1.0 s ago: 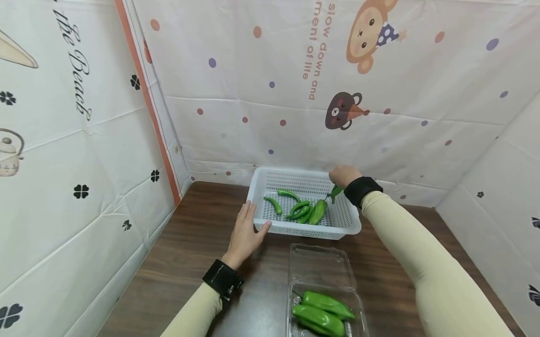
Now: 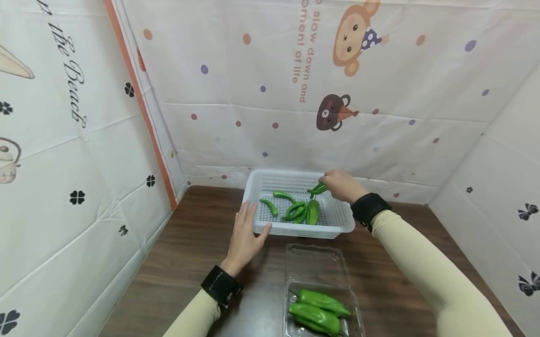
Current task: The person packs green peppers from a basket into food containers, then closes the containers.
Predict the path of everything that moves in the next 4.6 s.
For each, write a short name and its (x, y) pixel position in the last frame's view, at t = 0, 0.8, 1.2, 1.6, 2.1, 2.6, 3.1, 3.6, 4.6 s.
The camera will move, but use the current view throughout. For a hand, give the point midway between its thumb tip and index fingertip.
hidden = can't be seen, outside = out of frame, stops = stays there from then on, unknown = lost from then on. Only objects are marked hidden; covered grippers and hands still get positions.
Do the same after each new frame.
bunch of slender green peppers: (320, 188) (319, 201) (321, 217) (319, 231) (322, 247) (324, 256) (324, 259) (327, 268) (330, 288)
left hand: (264, 216) (281, 226) (288, 239) unknown
right hand: (328, 186) (327, 204) (330, 221) (332, 235) (336, 254) (338, 263) (337, 266) (340, 275) (340, 294)

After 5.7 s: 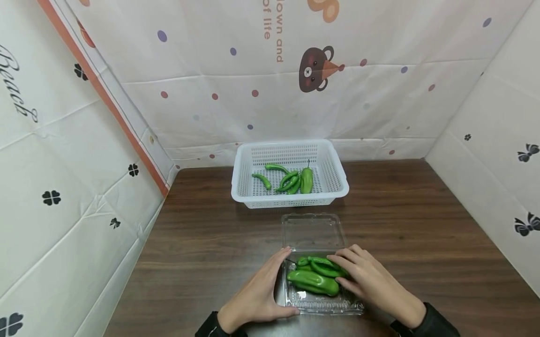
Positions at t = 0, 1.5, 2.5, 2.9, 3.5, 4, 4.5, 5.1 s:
left hand: (297, 284) (281, 244) (243, 195) stops
right hand: (335, 272) (321, 247) (283, 178) (274, 169) (273, 167) (273, 167) (275, 170) (275, 173)

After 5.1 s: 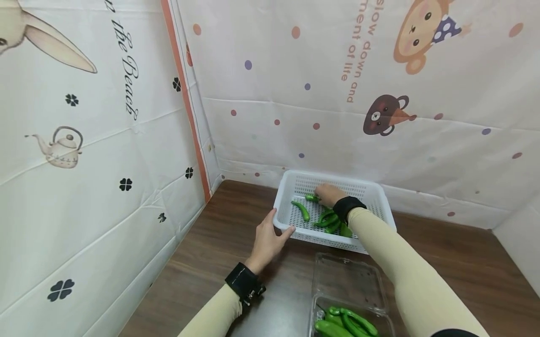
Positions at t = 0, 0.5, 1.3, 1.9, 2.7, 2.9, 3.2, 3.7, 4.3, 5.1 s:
slender curved green pepper: (316, 198) (315, 199) (318, 197) (325, 195) (333, 208) (336, 214) (340, 225) (344, 240) (345, 253) (358, 283)
left hand: (286, 219) (286, 219) (287, 221) (294, 220) (314, 232) (318, 236) (322, 243) (328, 254) (333, 263) (340, 285)
right hand: (320, 202) (320, 202) (322, 200) (330, 198) (341, 212) (345, 218) (351, 230) (355, 246) (357, 262) (370, 292)

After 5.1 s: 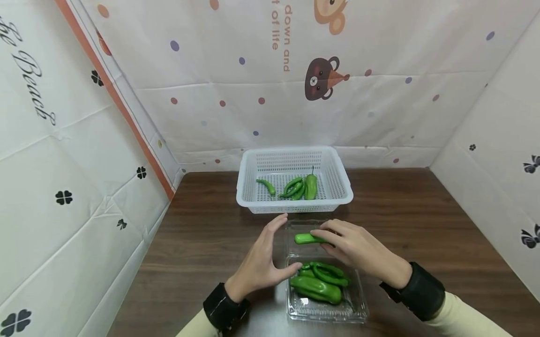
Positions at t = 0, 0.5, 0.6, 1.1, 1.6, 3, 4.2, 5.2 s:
slender curved green pepper: (312, 239) (319, 251) (319, 253) (320, 268) (322, 287) (321, 303) (321, 309) (321, 309)
left hand: (296, 244) (296, 253) (296, 255) (298, 266) (303, 278) unknown
right hand: (320, 244) (327, 258) (328, 260) (327, 274) (329, 292) (326, 307) (306, 250) (278, 187)

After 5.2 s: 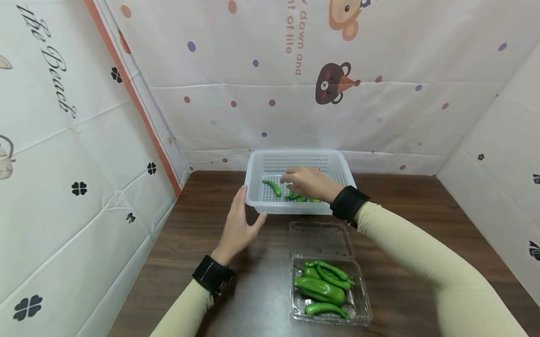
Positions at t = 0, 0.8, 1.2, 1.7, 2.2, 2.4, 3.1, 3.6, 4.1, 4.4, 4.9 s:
short curved green pepper: (274, 186) (274, 186) (274, 186) (274, 186) (273, 187) (277, 188) (278, 192) (279, 191) (282, 184) (285, 182) (291, 182)
left hand: (257, 200) (254, 192) (255, 193) (257, 192) (255, 193) (256, 194) (256, 195) (256, 195) (257, 196) (260, 195) (273, 198)

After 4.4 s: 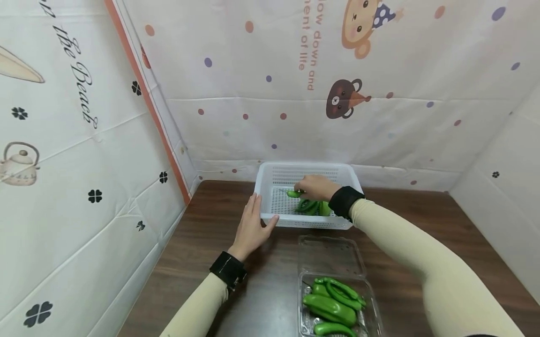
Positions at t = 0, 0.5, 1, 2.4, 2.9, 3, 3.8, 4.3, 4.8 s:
short curved green pepper: (294, 194) (301, 194) (305, 199) (321, 231) (327, 251) (328, 255) (337, 290) (337, 307) (336, 319)
left hand: (270, 206) (283, 209) (294, 219) (307, 253) (309, 274) (309, 277) (313, 300) stops
right hand: (301, 199) (304, 199) (309, 205) (327, 238) (333, 257) (334, 261) (343, 297) (342, 313) (346, 329)

